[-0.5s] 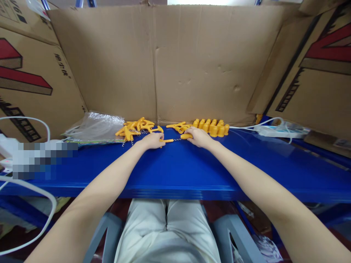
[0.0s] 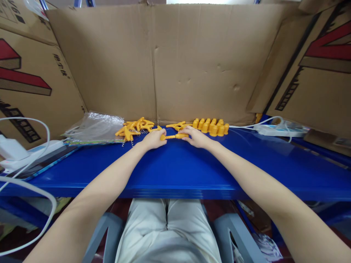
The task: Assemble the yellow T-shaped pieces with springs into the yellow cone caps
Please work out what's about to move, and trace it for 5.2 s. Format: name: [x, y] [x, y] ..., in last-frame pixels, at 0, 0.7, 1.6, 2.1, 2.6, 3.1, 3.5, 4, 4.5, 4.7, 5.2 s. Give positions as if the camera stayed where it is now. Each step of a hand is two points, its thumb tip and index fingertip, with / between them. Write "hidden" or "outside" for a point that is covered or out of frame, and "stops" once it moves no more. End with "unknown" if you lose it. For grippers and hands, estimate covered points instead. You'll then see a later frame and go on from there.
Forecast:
left hand: [165, 141]/[166, 137] [164, 139]/[164, 136] [164, 140]/[164, 137] [166, 139]/[164, 135] [168, 139]/[164, 136] [169, 139]/[164, 135] stops
right hand: [182, 138]/[177, 134] [182, 132]/[187, 137] [183, 128]/[185, 140] [181, 136]/[182, 131] [180, 132]/[185, 138] [181, 126]/[184, 138] [181, 137]/[183, 131] [180, 132]/[182, 136] [182, 128]/[183, 137] stops

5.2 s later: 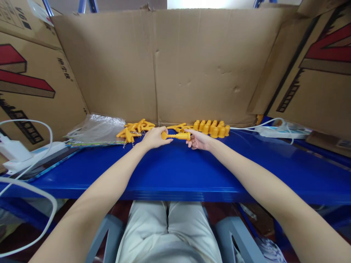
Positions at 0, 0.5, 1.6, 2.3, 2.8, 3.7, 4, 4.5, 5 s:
yellow T-shaped corkscrew: [167, 136] [167, 136] [166, 118] [169, 125] [172, 125] stops
yellow cone cap: [184, 136] [182, 136] [178, 118] hidden hidden [179, 131] stops
yellow cone cap: hidden hidden hidden hidden [213, 132] [212, 132] [213, 135] [195, 137] [192, 138]
left hand: [172, 140]/[166, 135] [171, 140]/[166, 136] [172, 142]/[172, 140] [171, 143]/[171, 142] [172, 144]/[171, 143] [171, 144]/[171, 143] [172, 144]/[171, 144] [146, 141]/[147, 136] [140, 129]/[144, 127]
right hand: [184, 129]/[184, 139] [182, 131]/[182, 137] [172, 121]/[174, 117] [173, 133]/[170, 130] [174, 133]/[172, 130] [208, 136]/[209, 131] [214, 133]/[211, 129] [193, 142]/[194, 140] [190, 142]/[191, 140]

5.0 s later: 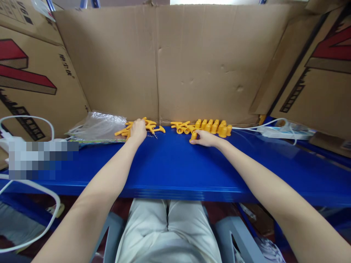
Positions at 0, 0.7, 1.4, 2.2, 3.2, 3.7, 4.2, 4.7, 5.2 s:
yellow T-shaped corkscrew: hidden [157, 133] [165, 140] [167, 138] [168, 136] stops
yellow cone cap: [194, 137] [193, 137] [192, 137] [191, 137] [185, 136] stops
left hand: [141, 127]/[145, 125] [169, 139]/[177, 132] [161, 142]/[161, 142] [165, 141]/[165, 139] [166, 141]/[166, 138] [167, 140]/[167, 136] [170, 139]/[167, 135] stops
right hand: [191, 141]/[192, 139] [191, 142]/[191, 137] [192, 140]/[190, 136] [194, 139]/[190, 134] [186, 141]/[184, 132] [185, 129]/[187, 135] [184, 133]/[186, 138] [187, 128]/[188, 139] [185, 131]/[187, 139]

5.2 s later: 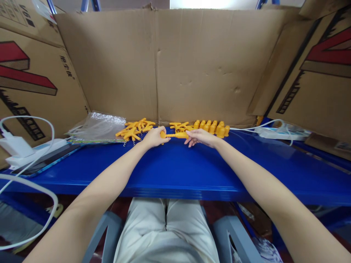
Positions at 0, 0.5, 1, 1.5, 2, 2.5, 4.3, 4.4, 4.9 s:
yellow T-shaped corkscrew: [166, 135] [166, 136] [165, 134] [165, 117] [172, 124] stops
yellow cone cap: [183, 135] [182, 135] [180, 133] [174, 116] [171, 131] stops
yellow cone cap: hidden hidden hidden hidden hidden hidden [202, 136] [200, 136] [195, 136]
left hand: [169, 139]/[165, 135] [169, 139]/[165, 135] [167, 137]/[164, 133] [161, 132]/[159, 123] [162, 134]/[162, 131] [164, 137]/[165, 136] [143, 130]/[143, 129] [144, 129]/[145, 125] [169, 139]/[169, 140]
right hand: [183, 132]/[186, 140] [183, 129]/[186, 139] [182, 127]/[181, 135] [171, 117]/[173, 113] [169, 133]/[168, 128] [170, 130]/[169, 123] [199, 140]/[201, 137] [197, 141]/[200, 138] [192, 140]/[193, 138]

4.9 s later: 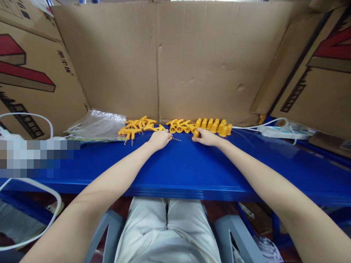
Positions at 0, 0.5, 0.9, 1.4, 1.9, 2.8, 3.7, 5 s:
yellow cone cap: [196, 134] [187, 136] [187, 138] [186, 135] [186, 135] [184, 137] [185, 137] [184, 134]
left hand: [170, 138]/[170, 138] [167, 135]/[165, 131] [166, 137]/[165, 134] [172, 140]/[170, 135] [171, 142]/[170, 138] [168, 141]/[168, 138] stops
right hand: [193, 138]/[195, 136] [188, 139]/[184, 135] [188, 140]/[182, 135] [186, 137]/[182, 133] [185, 137]/[182, 133] [185, 132]/[190, 141] [186, 128]/[190, 144] [185, 133]/[186, 137]

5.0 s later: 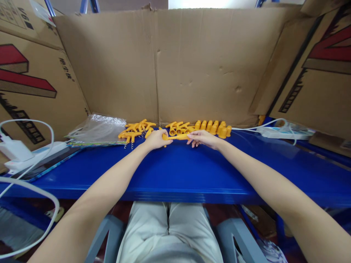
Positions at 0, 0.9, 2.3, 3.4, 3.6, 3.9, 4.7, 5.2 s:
yellow T-shaped corkscrew: [167, 138] [168, 137] [166, 125] stops
yellow cone cap: [183, 137] [184, 137] hidden [170, 132] stops
yellow T-shaped corkscrew: hidden hidden hidden hidden hidden [148, 131] [155, 135] [156, 136]
yellow cone cap: hidden hidden hidden [210, 129] [213, 131] [213, 133] [209, 137] [197, 139]
left hand: [172, 141]/[167, 139] [172, 141]/[167, 138] [162, 139]/[162, 139] [163, 139]/[163, 142] [163, 139]/[162, 142] [161, 137]/[161, 138] [151, 137]/[153, 132] [151, 136]/[154, 133]
right hand: [185, 136]/[186, 140] [185, 131]/[185, 139] [168, 132]/[167, 130] unknown

